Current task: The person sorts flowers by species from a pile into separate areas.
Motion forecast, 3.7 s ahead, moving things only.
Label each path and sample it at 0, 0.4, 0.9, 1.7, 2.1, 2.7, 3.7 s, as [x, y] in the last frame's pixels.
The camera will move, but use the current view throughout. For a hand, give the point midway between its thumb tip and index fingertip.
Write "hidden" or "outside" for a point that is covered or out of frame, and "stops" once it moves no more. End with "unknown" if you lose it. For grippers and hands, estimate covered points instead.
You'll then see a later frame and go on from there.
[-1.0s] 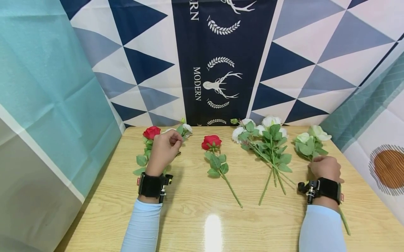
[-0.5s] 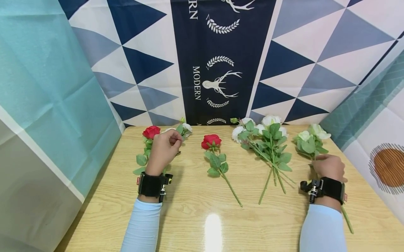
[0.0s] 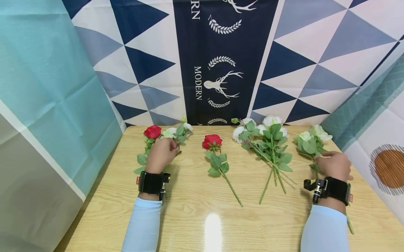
red rose: [151, 140] [151, 140] [152, 141] [151, 141] [150, 142] [151, 142] [186, 125]
left hand: [182, 150] [172, 156] [166, 155] [158, 154] [160, 153] [162, 152] [195, 134]
right hand: [326, 156] [315, 143] [292, 135] [278, 135] [276, 136] [274, 137] [233, 145]

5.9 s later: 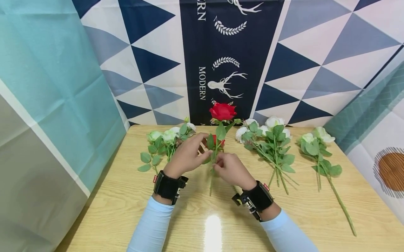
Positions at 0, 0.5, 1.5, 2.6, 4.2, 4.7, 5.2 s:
red rose: [219, 138] [222, 153] stops
pale green rose with bare stem: [169, 148] [169, 148] [169, 144] [166, 139] [203, 134] [214, 157] [217, 150]
left hand: [217, 144] [194, 144] [175, 159] [173, 153] [212, 140] [211, 153] [213, 149]
right hand: [220, 166] [230, 173] [229, 167] [235, 155] [207, 165] [210, 160] unknown

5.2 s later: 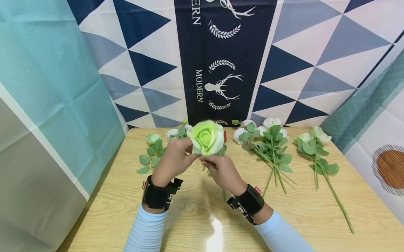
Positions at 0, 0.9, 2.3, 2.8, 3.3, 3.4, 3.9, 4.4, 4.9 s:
pale green rose with bare stem: [208, 147] [309, 114] [304, 142] stops
white flower spray: [181, 133] [181, 133] [181, 133] [174, 147] [172, 139] [172, 135] [194, 118] [225, 138] [225, 143]
left hand: [210, 149] [177, 144] [174, 163] [177, 165] [173, 157] [174, 154] [196, 143] [214, 164] [211, 163]

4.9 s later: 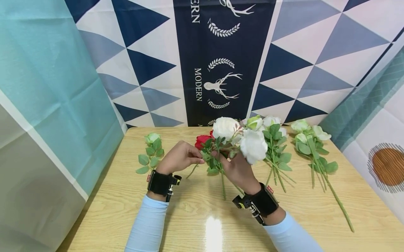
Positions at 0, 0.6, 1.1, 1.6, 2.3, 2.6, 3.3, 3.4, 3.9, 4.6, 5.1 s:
white flower spray: [225, 142] [225, 138] [225, 121] [227, 122] [268, 118] [266, 126] [261, 139] [261, 139] [260, 138] [267, 137] [267, 137]
pale green rose with leaves: [151, 155] [151, 155] [151, 155] [151, 155] [151, 155] [151, 155] [151, 155] [151, 155] [155, 149] [158, 150] [159, 150]
left hand: [210, 163] [213, 156] [225, 154] [228, 152] [184, 137] [182, 138] [173, 147] [167, 151] [159, 160] stops
right hand: [219, 154] [221, 149] [225, 148] [234, 148] [285, 135] [288, 139] [278, 148] [278, 148] [278, 146] [259, 143] [254, 144]

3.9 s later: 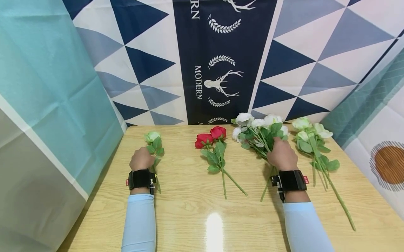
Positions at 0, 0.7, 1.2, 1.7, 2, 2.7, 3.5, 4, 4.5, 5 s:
white flower spray: [263, 139] [271, 139] stops
pale green rose with leaves: [154, 150] [158, 150] [159, 151] [155, 151] [156, 144] [209, 135] [222, 135] [218, 152] [225, 126] [322, 108]
left hand: [159, 159] [158, 160] [158, 160] [161, 162] [160, 153] [206, 142] [214, 138] unknown
right hand: [279, 145] [260, 142] [255, 143] [251, 145] [249, 145] [219, 152] [213, 160] [212, 159] [230, 145] [336, 125]

